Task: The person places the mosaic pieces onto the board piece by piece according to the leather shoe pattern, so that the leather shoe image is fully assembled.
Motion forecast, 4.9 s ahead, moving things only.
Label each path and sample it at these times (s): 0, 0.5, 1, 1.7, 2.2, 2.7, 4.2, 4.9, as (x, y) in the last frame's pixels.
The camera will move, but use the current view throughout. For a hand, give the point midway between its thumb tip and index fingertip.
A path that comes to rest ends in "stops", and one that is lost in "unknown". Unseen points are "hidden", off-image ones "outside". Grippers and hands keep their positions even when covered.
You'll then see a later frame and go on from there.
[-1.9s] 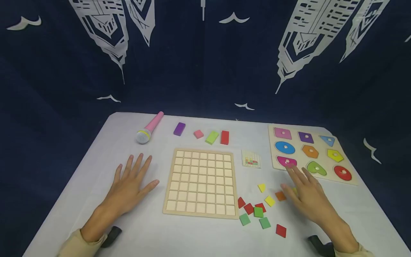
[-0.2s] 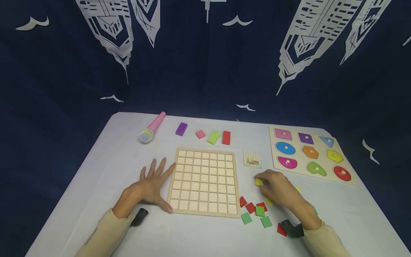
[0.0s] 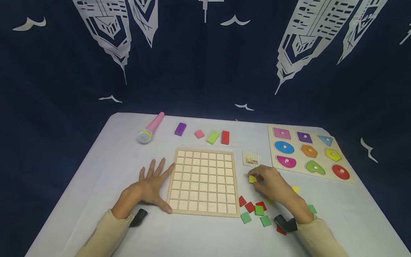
yellow cut-corner tile: (252, 179) (228, 173) (209, 176) (195, 173) (189, 175) (185, 177) stops
right hand: (254, 180) (230, 175) (212, 178) (202, 172) (192, 171) (191, 174) (190, 179) (218, 176)

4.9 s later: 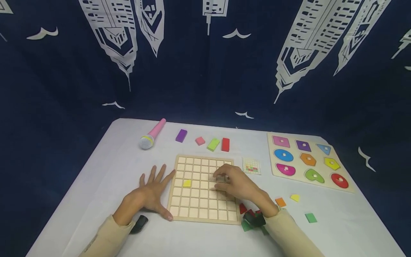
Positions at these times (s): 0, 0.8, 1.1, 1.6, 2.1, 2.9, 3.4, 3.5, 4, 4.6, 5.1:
yellow cut-corner tile: (295, 198) (295, 198) (295, 198) (296, 195) (279, 186) (235, 180) (211, 183) (208, 183) (204, 184) hidden hidden
right hand: (219, 182) (283, 195) (296, 198) (296, 198) (277, 190) (237, 179) (214, 182) (211, 182) (207, 183) (200, 184) (199, 186)

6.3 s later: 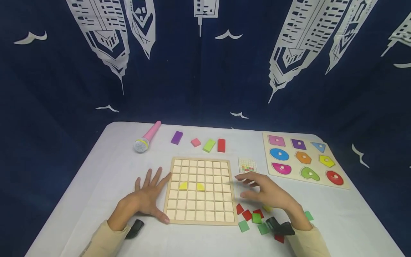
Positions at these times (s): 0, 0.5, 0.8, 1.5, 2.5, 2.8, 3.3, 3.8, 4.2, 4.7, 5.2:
orange square tile: (278, 201) (278, 201) (278, 201) (276, 201) (246, 186) (220, 184) (190, 188) (183, 191) stops
right hand: (242, 188) (276, 196) (280, 199) (281, 202) (250, 184) (225, 182) (197, 186) (188, 189) (188, 192) (189, 198) (206, 195)

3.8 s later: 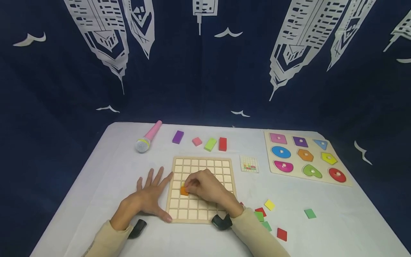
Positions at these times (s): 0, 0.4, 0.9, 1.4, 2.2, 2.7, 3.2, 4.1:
yellow square tile: (270, 205) (270, 205) (270, 205) (270, 205) (270, 205) (270, 205) (270, 205) (245, 191)
right hand: (190, 188) (190, 192) (191, 198) (208, 195) (255, 202) (272, 204) (272, 206) (248, 195)

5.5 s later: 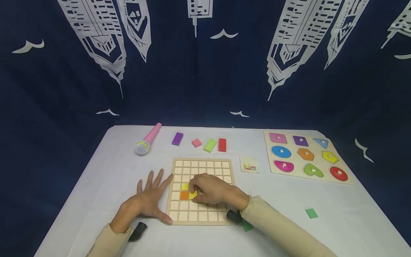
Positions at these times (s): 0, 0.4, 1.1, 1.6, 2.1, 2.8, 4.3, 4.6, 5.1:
bright green square tile: (260, 217) (260, 217) (260, 217) (260, 217) (260, 217) (252, 206) (185, 200) (183, 204) (183, 205)
right hand: (197, 198) (199, 200) (219, 203) (251, 208) (262, 218) (257, 207) (191, 198) (189, 201) (191, 209)

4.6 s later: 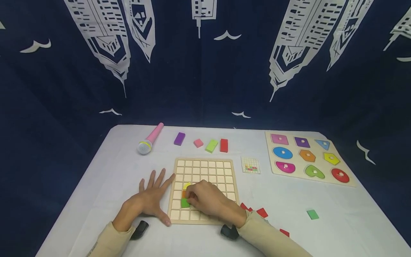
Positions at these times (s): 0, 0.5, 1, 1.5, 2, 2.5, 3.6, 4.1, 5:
red square tile: (262, 213) (262, 213) (262, 213) (262, 213) (262, 213) (262, 213) (240, 201) (201, 199) (195, 205)
right hand: (191, 201) (193, 208) (203, 208) (236, 208) (262, 210) (264, 213) (244, 201) (206, 197) (203, 208)

